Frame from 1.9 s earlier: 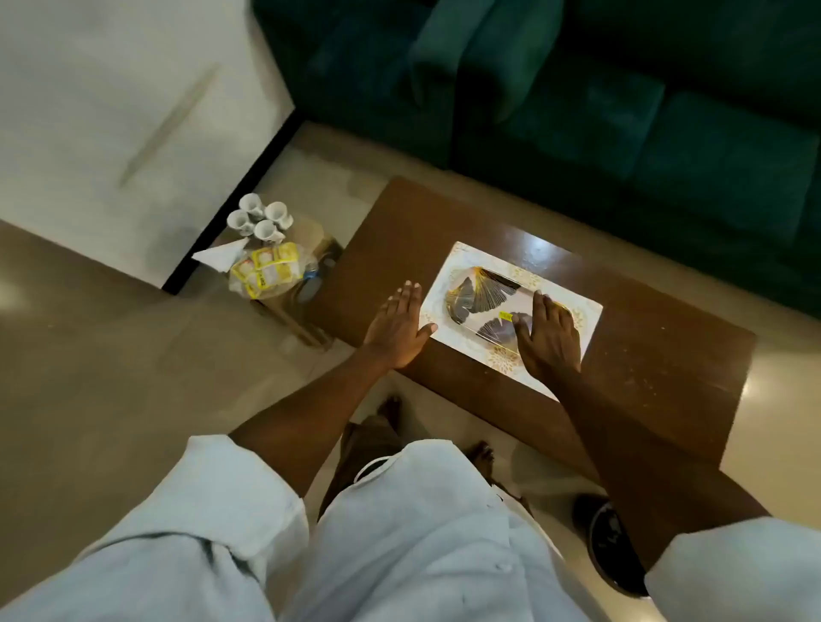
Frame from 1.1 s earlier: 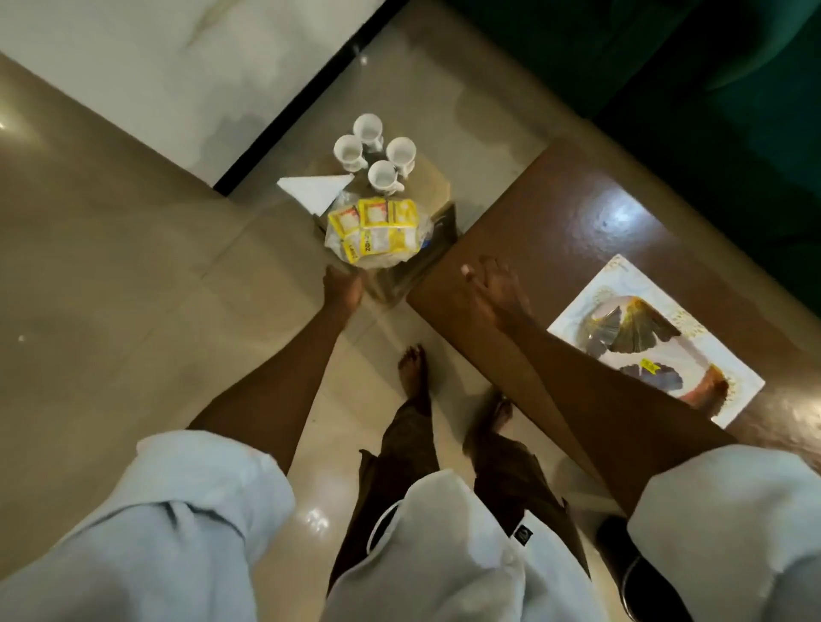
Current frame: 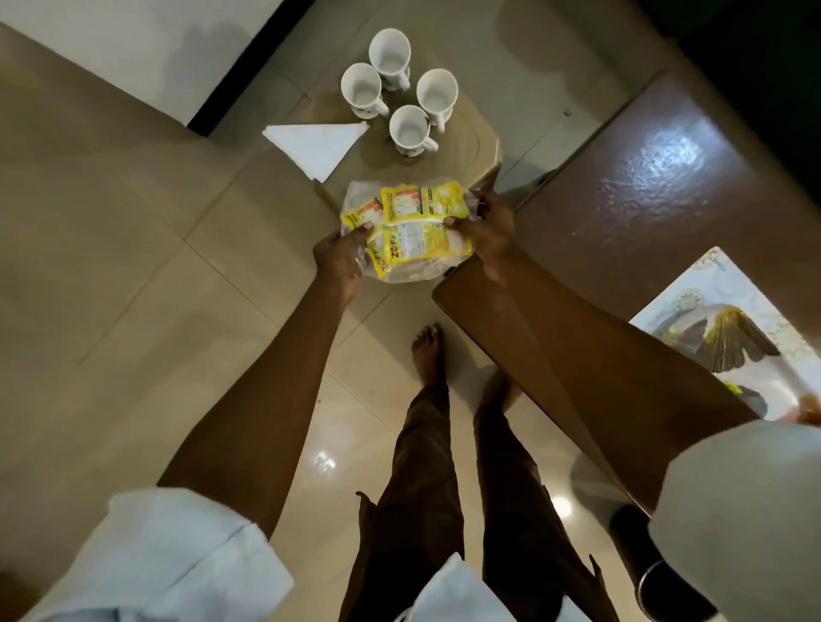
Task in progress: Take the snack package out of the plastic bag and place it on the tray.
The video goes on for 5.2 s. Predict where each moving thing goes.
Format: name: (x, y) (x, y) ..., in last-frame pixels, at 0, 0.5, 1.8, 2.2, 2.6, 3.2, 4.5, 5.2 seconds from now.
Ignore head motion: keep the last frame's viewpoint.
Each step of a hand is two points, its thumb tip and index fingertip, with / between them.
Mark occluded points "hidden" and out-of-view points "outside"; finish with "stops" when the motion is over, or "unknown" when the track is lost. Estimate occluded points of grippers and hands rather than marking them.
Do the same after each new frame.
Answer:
clear zip bag with blue seal: (408, 231) (487, 309) (666, 368) (649, 396) (663, 408) (707, 402) outside (818, 436)
yellow Zoff soya chunks packet: (410, 237) (491, 315) (727, 379) (699, 415) (684, 448) (766, 422) outside (703, 381)
yellow Zoff soya chunks packet: (408, 204) (483, 283) hidden hidden hidden (711, 420) hidden hidden
left hand: (378, 240)/(374, 238) (460, 287)/(457, 280) (689, 378)/(662, 349) (676, 376)/(660, 372) (694, 379)/(693, 374) (703, 353)/(684, 342) outside/(809, 388) (787, 430)/(768, 406)
right hand: (450, 229)/(467, 210) (563, 302)/(559, 292) (718, 332)/(720, 335) (718, 341)/(717, 323) (728, 359)/(725, 373) (795, 381)/(782, 356) (771, 384)/(750, 367) (646, 358)/(647, 342)

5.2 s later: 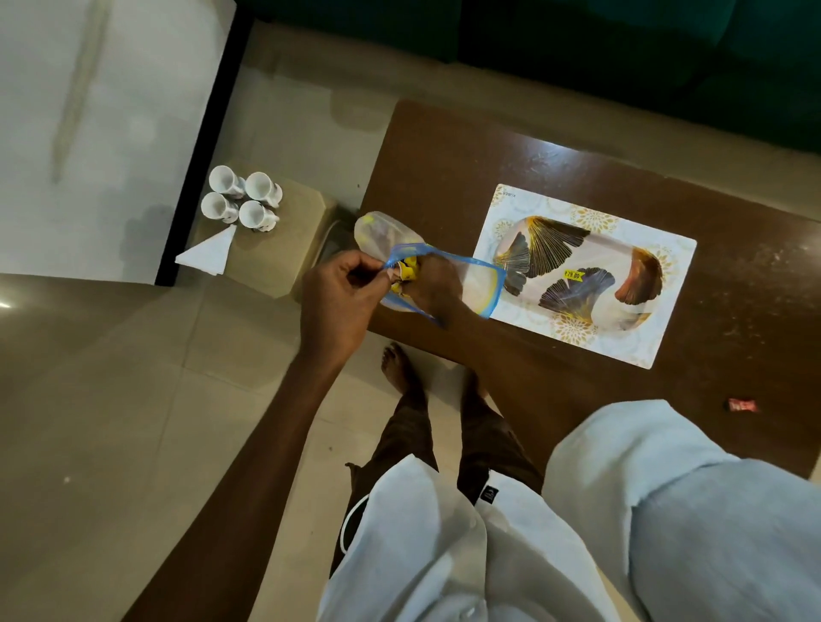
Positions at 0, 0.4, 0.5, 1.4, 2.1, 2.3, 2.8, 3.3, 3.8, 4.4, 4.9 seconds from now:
clear zip bag with blue seal: (423, 267) (437, 289) (437, 284) (448, 278) (460, 285) (448, 279) (475, 303) (472, 291) (525, 280) (567, 264) (587, 293)
yellow Zoff soya chunks packet: (407, 272) (417, 293) (425, 284) (552, 270) (537, 271) stops
yellow Zoff soya chunks packet: hidden (411, 267) (420, 267) (527, 265) hidden hidden hidden hidden hidden hidden hidden
left hand: (390, 271)/(383, 264) (402, 275)/(397, 272) (407, 274)/(401, 275) (405, 277)/(404, 275) (407, 281)/(406, 281) (403, 272)/(403, 276) (444, 290)/(424, 253) (400, 252)/(406, 261) (442, 276)/(434, 242) (513, 273)/(503, 211) (517, 264)/(505, 242)
right hand: (402, 277)/(412, 268) (406, 284)/(424, 286) (420, 289)/(442, 289) (551, 281)/(554, 276) (484, 364)/(501, 309) (480, 318)/(486, 303) (549, 278)/(547, 275) (550, 280)/(548, 266) (605, 257)/(632, 234) (658, 272)/(670, 221) (709, 280)/(711, 275)

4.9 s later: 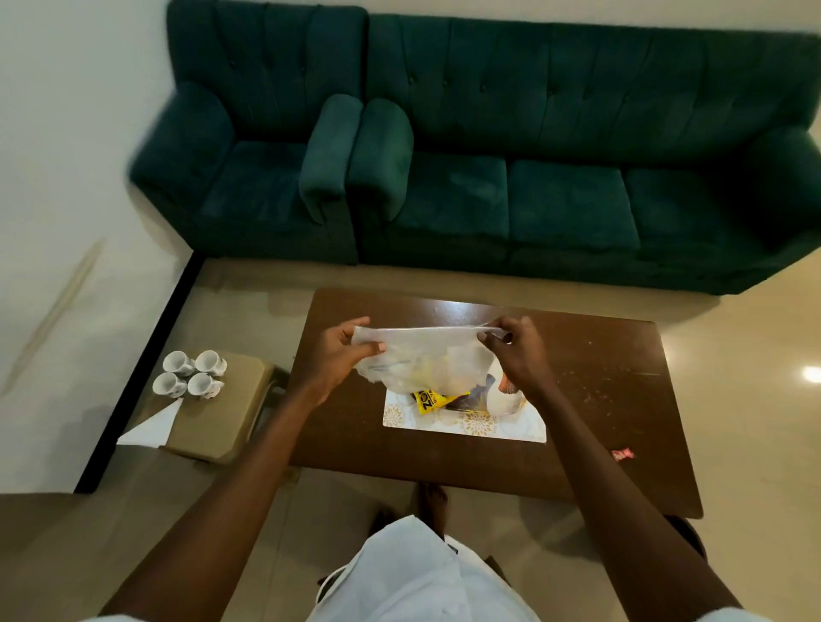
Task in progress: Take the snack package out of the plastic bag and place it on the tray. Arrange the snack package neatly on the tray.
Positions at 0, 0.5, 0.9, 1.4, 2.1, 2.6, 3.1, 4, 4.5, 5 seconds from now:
clear zip bag with blue seal: (427, 357) (437, 385) (449, 405) (495, 399) (549, 454) (670, 483) (745, 597) (655, 541) (651, 550) (651, 550)
left hand: (381, 347)/(375, 339) (385, 382)/(385, 369) (412, 367)/(419, 360) (485, 412)/(477, 385) (547, 404)/(563, 431) (696, 494)/(676, 468) (729, 557)/(715, 540) (638, 549)/(645, 548) (646, 519)/(648, 516) (536, 492)/(536, 485)
right hand: (483, 335)/(485, 333) (484, 364)/(487, 372) (456, 404)/(451, 376) (505, 411)/(507, 399) (628, 496)/(623, 481) (817, 540)/(757, 526) outside (702, 562)/(697, 564) (669, 545)/(667, 549) (577, 460)/(577, 478)

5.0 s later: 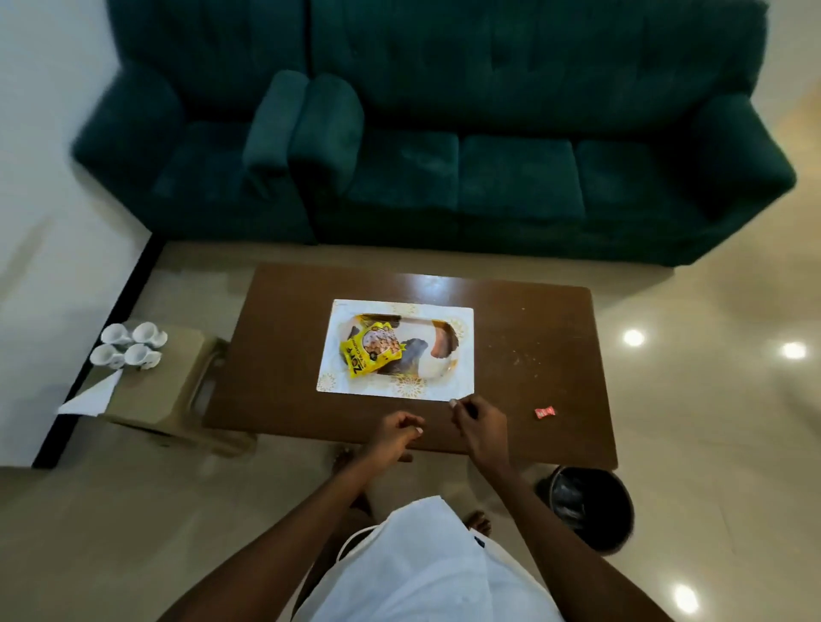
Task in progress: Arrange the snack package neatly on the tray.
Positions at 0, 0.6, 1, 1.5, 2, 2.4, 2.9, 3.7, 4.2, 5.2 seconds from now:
yellow Zoff soya chunks packet: (372, 349) (372, 349) (373, 350) (374, 362) (370, 359) (375, 359) (340, 339) (372, 336) (371, 327) (372, 321)
yellow Zoff soya chunks packet: hidden hidden hidden hidden hidden (377, 326) (377, 345) (388, 379) (377, 360) (366, 354)
left hand: (416, 433)/(421, 428) (336, 365)/(339, 361) (341, 340)/(341, 335) (356, 337)/(338, 345) (354, 329)/(348, 350) (347, 329)/(349, 348) (331, 325)/(326, 329) (361, 322)/(354, 325) (346, 312)/(338, 321) (355, 350)/(344, 348)
right hand: (455, 403)/(456, 419) (373, 338)/(375, 346) (383, 319)/(388, 321) (379, 333)/(391, 334) (372, 334)/(376, 335) (379, 343)/(380, 342) (392, 332)/(409, 334) (391, 380)/(397, 381) (381, 362)/(388, 365) (373, 355)/(391, 344)

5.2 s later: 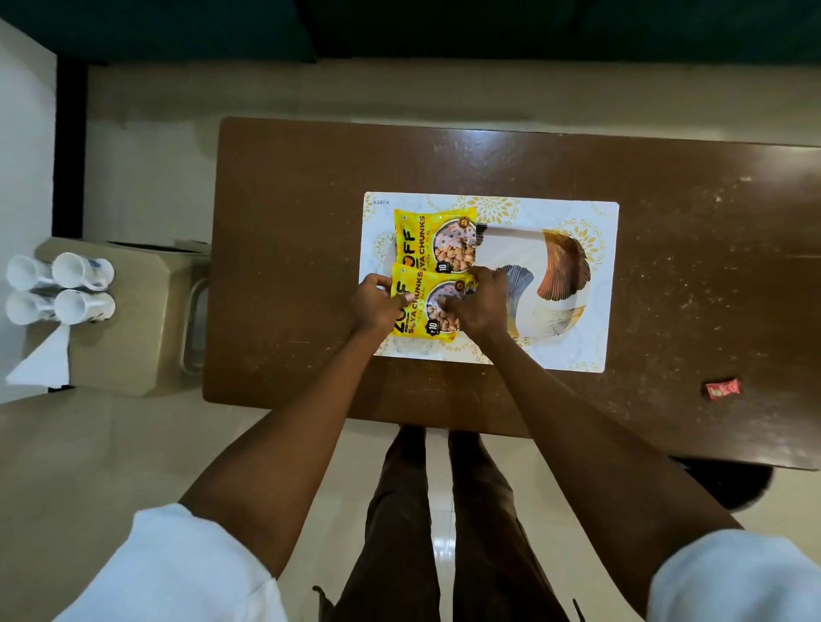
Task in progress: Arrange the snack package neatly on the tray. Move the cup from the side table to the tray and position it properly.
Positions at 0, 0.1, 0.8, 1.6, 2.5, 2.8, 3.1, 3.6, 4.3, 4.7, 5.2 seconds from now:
left hand: (411, 297)/(393, 291) (409, 285)/(389, 284) (392, 224)/(389, 222) (379, 256)/(376, 267) (371, 321)/(377, 316) (251, 371)/(263, 361) (129, 381)/(147, 373) (24, 334)/(36, 335) (86, 298)/(42, 304) (79, 291)/(40, 301) (79, 305)/(42, 306)
right hand: (442, 303)/(470, 277) (449, 289)/(476, 273) (458, 251)/(465, 240) (475, 283)/(486, 281) (421, 309)/(414, 306) (248, 382)/(243, 373) (133, 387)/(137, 382) (9, 309)/(39, 297) (77, 302)/(45, 258) (79, 299)/(50, 266) (58, 299)/(38, 262)

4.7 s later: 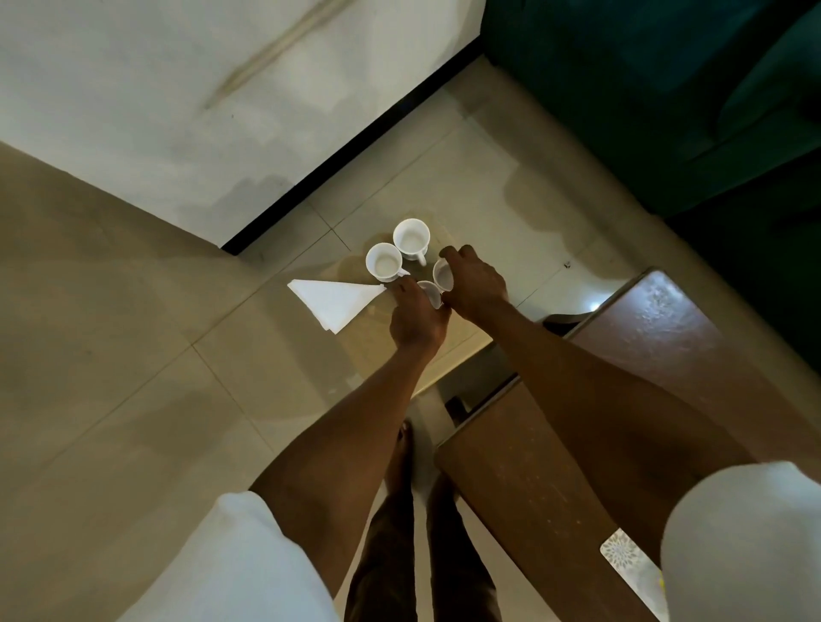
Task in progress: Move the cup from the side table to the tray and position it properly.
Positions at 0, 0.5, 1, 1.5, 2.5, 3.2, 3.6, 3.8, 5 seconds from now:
small white cup: (427, 295) (438, 309) (659, 469) outside outside outside outside outside outside
small white cup: (445, 273) (477, 290) (707, 508) outside outside outside outside outside outside
left hand: (451, 301)/(408, 274) (463, 328)/(428, 297) (694, 521)/(665, 444) outside outside outside outside outside (400, 446)/(380, 399)
right hand: (442, 304)/(445, 258) (464, 318)/(477, 275) (677, 530)/(716, 483) outside outside outside outside outside (495, 454)/(519, 396)

